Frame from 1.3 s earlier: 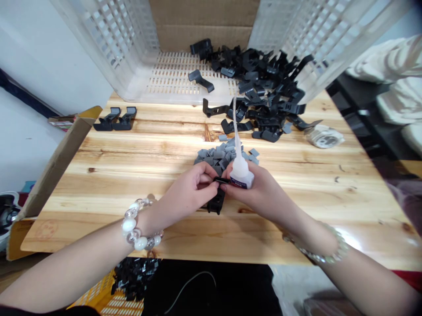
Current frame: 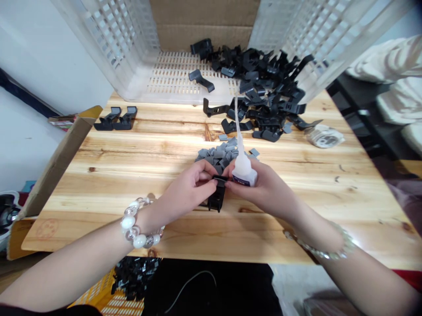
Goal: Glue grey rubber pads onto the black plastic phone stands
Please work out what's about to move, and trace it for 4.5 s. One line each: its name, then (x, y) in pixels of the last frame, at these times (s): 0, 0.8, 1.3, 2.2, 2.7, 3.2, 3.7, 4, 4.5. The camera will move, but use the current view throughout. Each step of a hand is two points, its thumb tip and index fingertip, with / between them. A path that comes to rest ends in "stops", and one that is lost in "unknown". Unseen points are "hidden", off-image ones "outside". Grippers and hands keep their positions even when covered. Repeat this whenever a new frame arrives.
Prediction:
white glue bottle with long nozzle: (243, 170) (245, 170) (246, 168) (256, 161) (245, 171) (244, 172) stops
black plastic phone stand: (217, 193) (220, 193) (222, 191) (225, 183) (217, 187) (218, 191) stops
left hand: (219, 182)/(215, 179) (223, 180)/(219, 178) (221, 174)/(220, 175) (228, 188)/(229, 190) (219, 195)/(218, 199) (220, 199)/(220, 199) stops
right hand: (226, 184)/(229, 178) (226, 182)/(232, 175) (228, 182)/(233, 175) (230, 174)/(239, 166) (228, 180)/(230, 174) (228, 184)/(232, 178) stops

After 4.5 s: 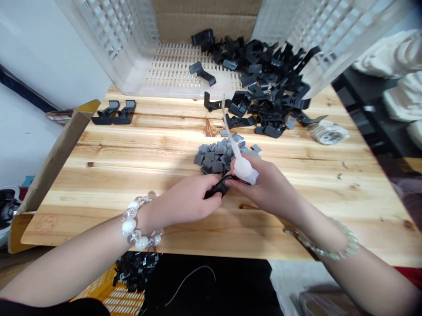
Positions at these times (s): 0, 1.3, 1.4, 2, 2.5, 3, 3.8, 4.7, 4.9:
white glue bottle with long nozzle: (244, 170) (244, 169) (244, 169) (245, 167) (250, 165) (248, 166) (245, 169) (256, 153) (255, 154)
black plastic phone stand: (218, 187) (217, 187) (217, 187) (218, 190) (219, 188) (219, 189) (219, 192) (219, 174) (218, 174)
left hand: (220, 194)/(222, 196) (219, 196)/(221, 195) (219, 196)/(221, 195) (217, 176)/(220, 186) (219, 171)/(212, 177) (220, 170)/(215, 179) (222, 180)/(220, 183) (221, 187)/(222, 166) (221, 184)/(222, 166)
right hand: (229, 180)/(232, 175) (227, 180)/(231, 174) (228, 181)/(231, 174) (230, 179)/(233, 172) (231, 176)/(236, 170) (231, 179)/(232, 170) (225, 181)/(231, 175) (235, 161)/(243, 164) (232, 162)/(240, 166)

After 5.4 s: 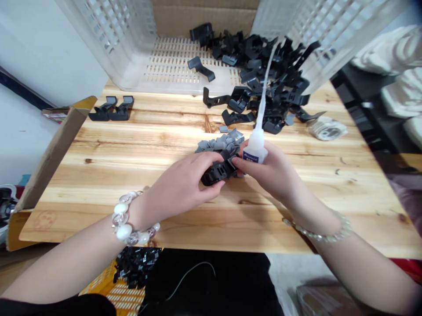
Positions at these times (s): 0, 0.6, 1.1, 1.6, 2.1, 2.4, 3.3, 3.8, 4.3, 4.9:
white glue bottle with long nozzle: (255, 149) (256, 150) (253, 151) (255, 152) (267, 148) (265, 147) (251, 156) (253, 154) (258, 155) (247, 158)
black plastic phone stand: (219, 171) (220, 172) (219, 173) (219, 173) (218, 165) (219, 165) (220, 181) (220, 181) (220, 174) (219, 176)
left hand: (222, 182)/(223, 162) (221, 182)/(224, 161) (220, 183)/(224, 162) (220, 182)/(224, 161) (217, 176)/(220, 155) (217, 176)/(219, 156) (220, 185)/(232, 170) (218, 185)/(231, 171) (224, 187)/(226, 161) (219, 190)/(220, 166)
right hand: (231, 159)/(243, 157) (232, 161)/(241, 158) (232, 162)/(240, 158) (234, 161)/(243, 159) (240, 149)/(248, 148) (238, 152)/(247, 150) (234, 166)/(241, 162) (235, 166)/(242, 163) (234, 166)/(244, 161) (235, 155)/(239, 158)

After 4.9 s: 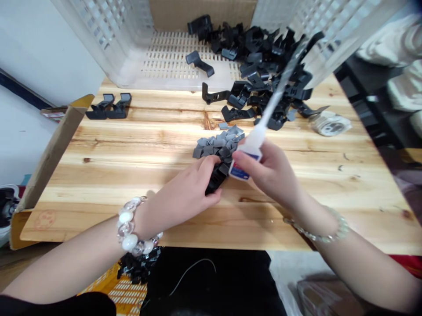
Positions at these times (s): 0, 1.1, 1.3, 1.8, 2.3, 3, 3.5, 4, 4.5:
white glue bottle with long nozzle: (247, 155) (234, 171) stops
black plastic phone stand: (218, 174) (214, 187) stops
left hand: (218, 188)/(220, 164) (219, 195)/(223, 168) (220, 195)/(224, 167) (219, 194)/(224, 169) (218, 195)/(224, 170) (220, 195)/(230, 168) stops
right hand: (234, 152)/(239, 155) (220, 179)/(231, 173) (221, 178)/(231, 173) (222, 178)/(238, 175) (221, 178)/(236, 175) stops

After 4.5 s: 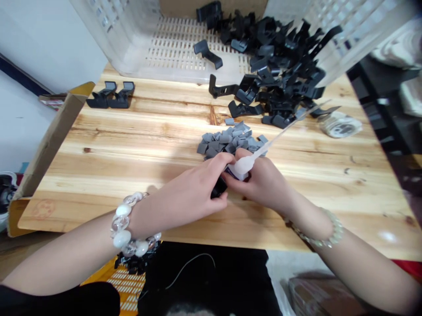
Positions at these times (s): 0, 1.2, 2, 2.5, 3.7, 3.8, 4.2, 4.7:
left hand: (224, 193)/(237, 165) (224, 192)/(237, 165) (223, 193)/(236, 164) (224, 192)/(233, 159) (228, 192)/(240, 163) (227, 192)/(243, 163) (226, 193)/(247, 163) (226, 192)/(243, 163)
right hand: (224, 175)/(242, 173) (225, 175)/(238, 172) (225, 174)/(242, 173) (229, 173)/(245, 171) (227, 179)/(235, 174) (227, 179)/(232, 173) (225, 180)/(229, 172) (225, 179)/(232, 174)

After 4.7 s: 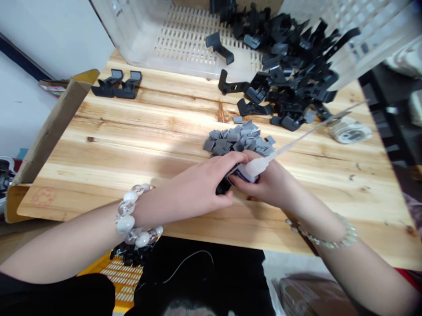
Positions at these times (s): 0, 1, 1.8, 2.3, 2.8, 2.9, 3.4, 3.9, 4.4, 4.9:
white glue bottle with long nozzle: (251, 169) (248, 168) (250, 168) (256, 161) (256, 161) (253, 163) (246, 166) (246, 165) (245, 164) (257, 163)
black plastic phone stand: (226, 182) (228, 182) (227, 182) (231, 178) (231, 179) (230, 179) (225, 180) (225, 180) (224, 179) (231, 174)
left hand: (232, 191)/(251, 163) (232, 190)/(250, 162) (231, 190)/(249, 162) (229, 189)/(244, 157) (228, 190)/(240, 159) (230, 188)/(242, 156) (234, 190)/(243, 153) (238, 191)/(234, 165) (244, 183)/(249, 160) (229, 182)/(224, 171)
right hand: (231, 178)/(238, 173) (232, 176)/(238, 173) (232, 177)/(238, 174) (240, 168)/(254, 168) (239, 168)/(255, 169) (236, 170)/(251, 170) (231, 169)/(233, 162) (230, 169)/(235, 165) (230, 169)/(233, 163) (239, 161)/(254, 167)

